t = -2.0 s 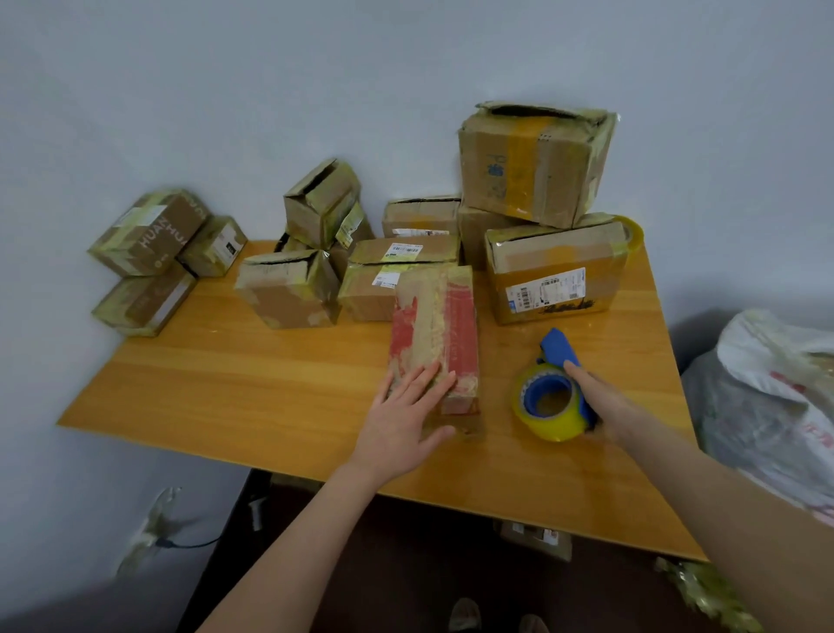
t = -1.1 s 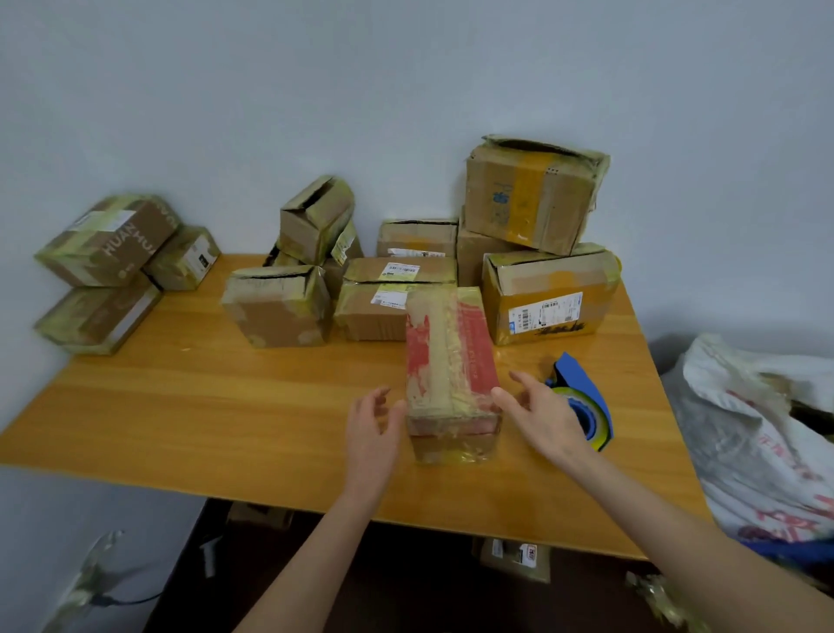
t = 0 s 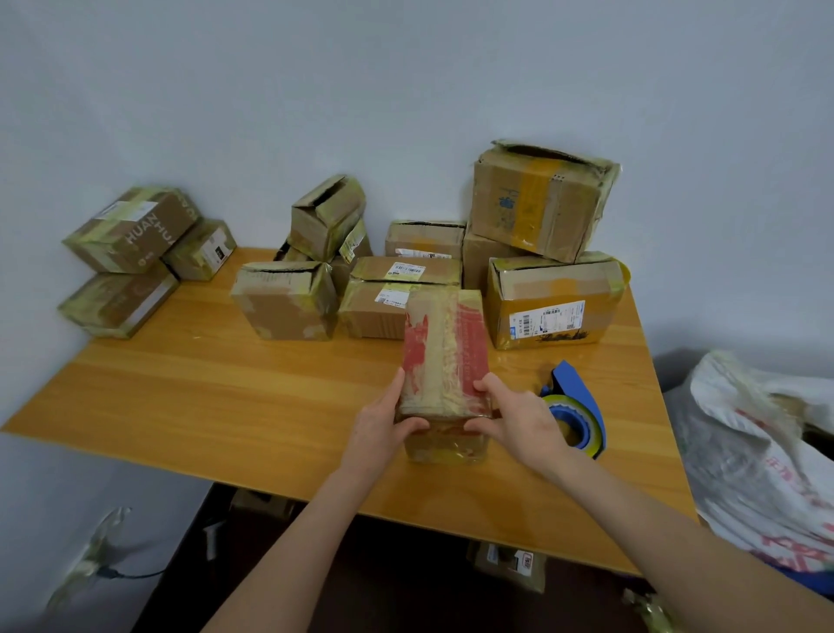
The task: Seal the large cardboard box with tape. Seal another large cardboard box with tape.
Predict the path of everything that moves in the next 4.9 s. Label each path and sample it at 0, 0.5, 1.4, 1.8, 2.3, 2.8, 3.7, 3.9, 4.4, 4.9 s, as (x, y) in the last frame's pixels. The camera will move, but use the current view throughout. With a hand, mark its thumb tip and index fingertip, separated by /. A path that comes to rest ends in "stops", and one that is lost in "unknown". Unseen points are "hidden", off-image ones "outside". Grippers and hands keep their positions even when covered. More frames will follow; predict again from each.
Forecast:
cardboard box with red patches: (444, 372) (446, 370) (409, 381) (299, 309) (132, 244) (187, 242) (209, 246) (201, 243) (206, 252) (206, 252)
plain brown cardboard box with faded print: (284, 300) (284, 300) (284, 300) (284, 300) (284, 300) (284, 300) (284, 300) (284, 300) (279, 293) (281, 329)
left hand: (427, 420)/(395, 363) (425, 402)/(393, 363) (392, 395)/(373, 408) (273, 352)/(253, 354) (51, 259)/(60, 267) (127, 243)/(118, 240) (160, 234)/(164, 222) (177, 230)/(183, 219) (242, 254)/(229, 239) (249, 287)/(234, 298)
right hand: (460, 419)/(478, 384) (457, 404)/(477, 384) (432, 406)/(443, 386) (332, 369)/(341, 316) (111, 287)/(147, 255) (155, 255)/(179, 255) (174, 239)/(201, 234) (195, 236)/(224, 229) (296, 262)/(326, 251) (295, 290)/(329, 312)

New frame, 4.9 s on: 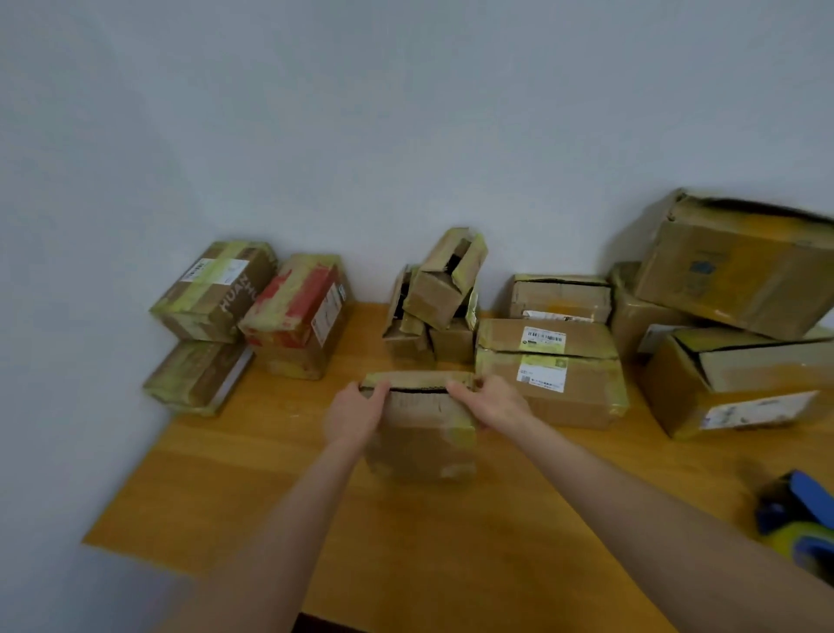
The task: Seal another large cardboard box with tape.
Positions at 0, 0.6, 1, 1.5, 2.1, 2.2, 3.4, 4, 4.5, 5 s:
plain brown cardboard box with faded print: (420, 424) (619, 467) (698, 486) (706, 487) (722, 490) (724, 490) (750, 511) stops
blue tape dispenser with tape roll: (799, 529) (799, 529) (799, 529) (799, 529) (813, 557) (804, 553) (759, 436) (740, 438) (767, 447) (766, 448)
left hand: (385, 377)/(358, 384) (562, 429)/(557, 394) (680, 474)/(628, 414) (689, 498)/(659, 439) (687, 503)/(662, 444) (684, 503)/(663, 443) (676, 410)/(673, 413) (646, 410)/(653, 429) (587, 418)/(592, 437) (588, 448)/(561, 428)
right hand: (445, 381)/(472, 400) (667, 443)/(695, 416) (748, 463)/(750, 427) (741, 460)/(736, 432) outside (832, 561)/outside (804, 476)/(765, 416) (777, 475)/(751, 400) (805, 474)/(755, 401) (786, 463)/(747, 397)

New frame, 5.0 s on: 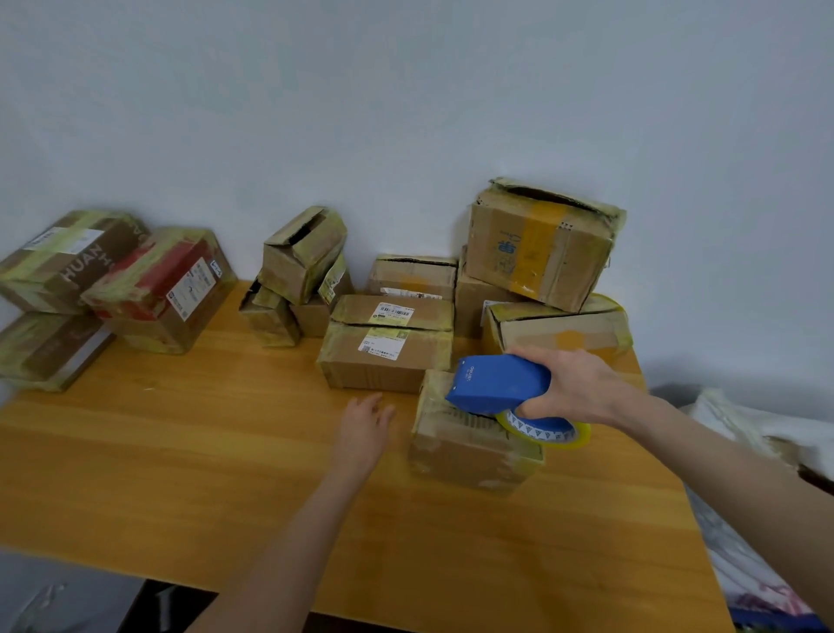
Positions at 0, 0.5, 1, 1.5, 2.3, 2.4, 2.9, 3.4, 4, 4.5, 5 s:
plain brown cardboard box with faded print: (472, 433) (466, 439) (466, 437) (459, 438) (463, 438) (464, 437) (452, 433) (452, 432) (452, 434) (459, 439) (513, 423)
blue tape dispenser with tape roll: (519, 397) (503, 395) (555, 411) (543, 420) (588, 450) (586, 452) (577, 456) (571, 474) (578, 470) (618, 482) (613, 448)
left hand: (394, 405)/(380, 390) (455, 445)/(444, 386) (445, 440)/(440, 388) (449, 445)/(451, 388) (465, 452)/(472, 396) (467, 454)/(471, 396) (499, 472)/(498, 406) (496, 471)/(502, 405) (500, 480)/(501, 406) (505, 464)/(499, 410) (536, 473)/(525, 414)
right hand: (512, 404)/(499, 353) (496, 409)/(491, 355) (552, 425)/(534, 378) (533, 440)/(524, 374) (595, 470)/(572, 419) (594, 471)/(570, 419) (583, 478)/(563, 424) (579, 493)/(559, 442) (573, 481)/(557, 448) (599, 478)/(610, 467) (606, 449)/(612, 429)

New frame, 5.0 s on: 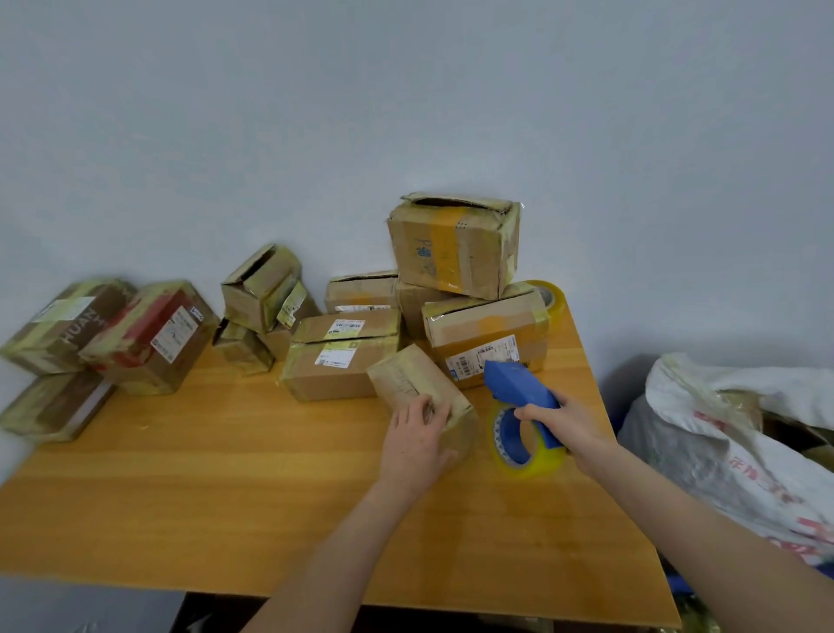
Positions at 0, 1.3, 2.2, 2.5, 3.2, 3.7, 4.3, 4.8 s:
plain brown cardboard box with faded print: (424, 402) (420, 415) stops
blue tape dispenser with tape roll: (526, 414) (479, 354) (463, 378) (457, 382) (457, 418) (536, 429) (537, 439) (508, 448)
left hand: (456, 445)/(444, 395) (422, 471)/(428, 410) (420, 353)/(434, 362) (391, 359)/(426, 378) (403, 410)/(404, 413) (359, 431)/(360, 436) (378, 440)/(377, 446) (377, 431)/(375, 414)
right hand: (515, 414)/(527, 397) (476, 365)/(494, 334) (491, 408)/(464, 353) (485, 414)/(461, 359) (468, 439)/(449, 377) (553, 447)/(519, 393) (550, 461)/(524, 408) (518, 466)/(499, 415)

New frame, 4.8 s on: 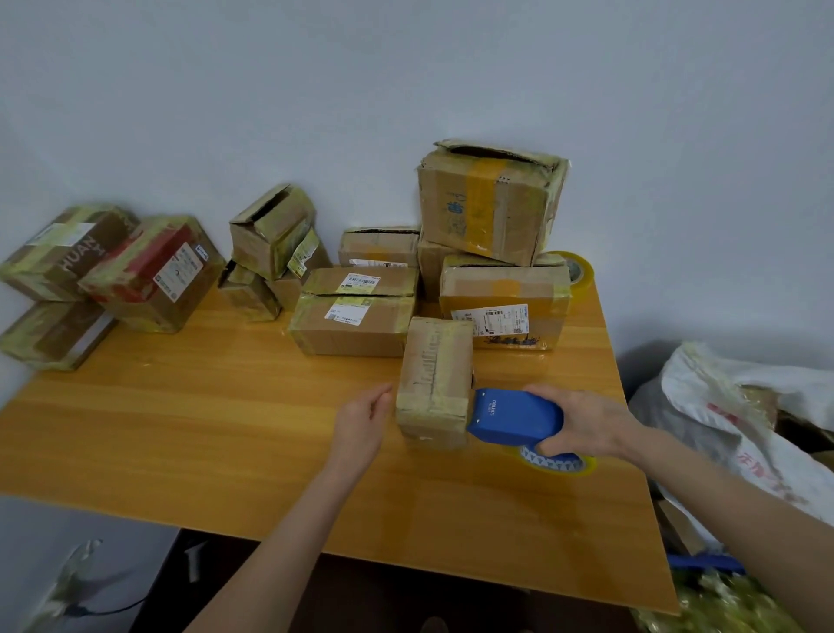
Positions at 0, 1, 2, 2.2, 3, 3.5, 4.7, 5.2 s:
plain brown cardboard box with faded print: (435, 381) (437, 383) (435, 381) (433, 383) (433, 383) (435, 380) (433, 414) (438, 390)
left hand: (390, 395)/(388, 377) (455, 440)/(456, 387) (459, 413)/(446, 375) (396, 399)/(376, 365) (389, 397)/(383, 385) (417, 417)/(396, 402) (413, 425)/(446, 360) (455, 407)/(418, 355)
right hand: (535, 445)/(518, 390) (537, 464)/(518, 400) (515, 396)/(528, 408) (518, 389)/(545, 394) (455, 397)/(475, 373) (444, 415)/(461, 381) (457, 391)/(462, 341) (458, 384)/(471, 385)

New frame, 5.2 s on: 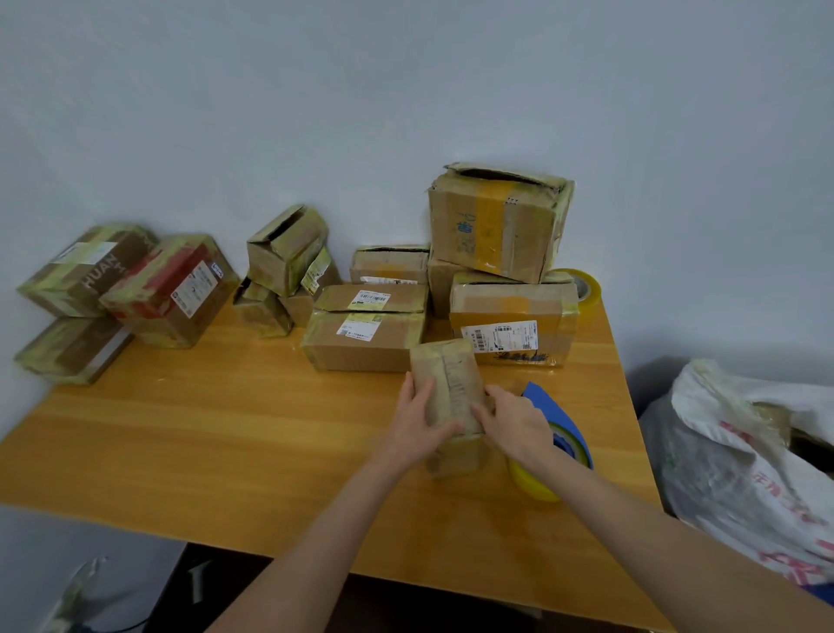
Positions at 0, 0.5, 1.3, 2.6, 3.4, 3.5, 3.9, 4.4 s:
blue tape dispenser with tape roll: (554, 441) (548, 440) (553, 378) (555, 426) (542, 433) (545, 434) (575, 433) (547, 436)
left hand: (467, 422)/(429, 370) (466, 444)/(445, 370) (460, 338)/(459, 360) (398, 406)/(398, 418) (471, 442)/(470, 389) (466, 447)/(469, 392) (456, 451)/(469, 394) (457, 446)/(469, 389)
right hand: (469, 399)/(481, 400) (554, 453)/(574, 457) (563, 402)/(555, 358) (569, 445)/(545, 389) (538, 460)/(529, 399) (542, 460)/(532, 400) (582, 466)/(555, 406) (545, 460)/(524, 412)

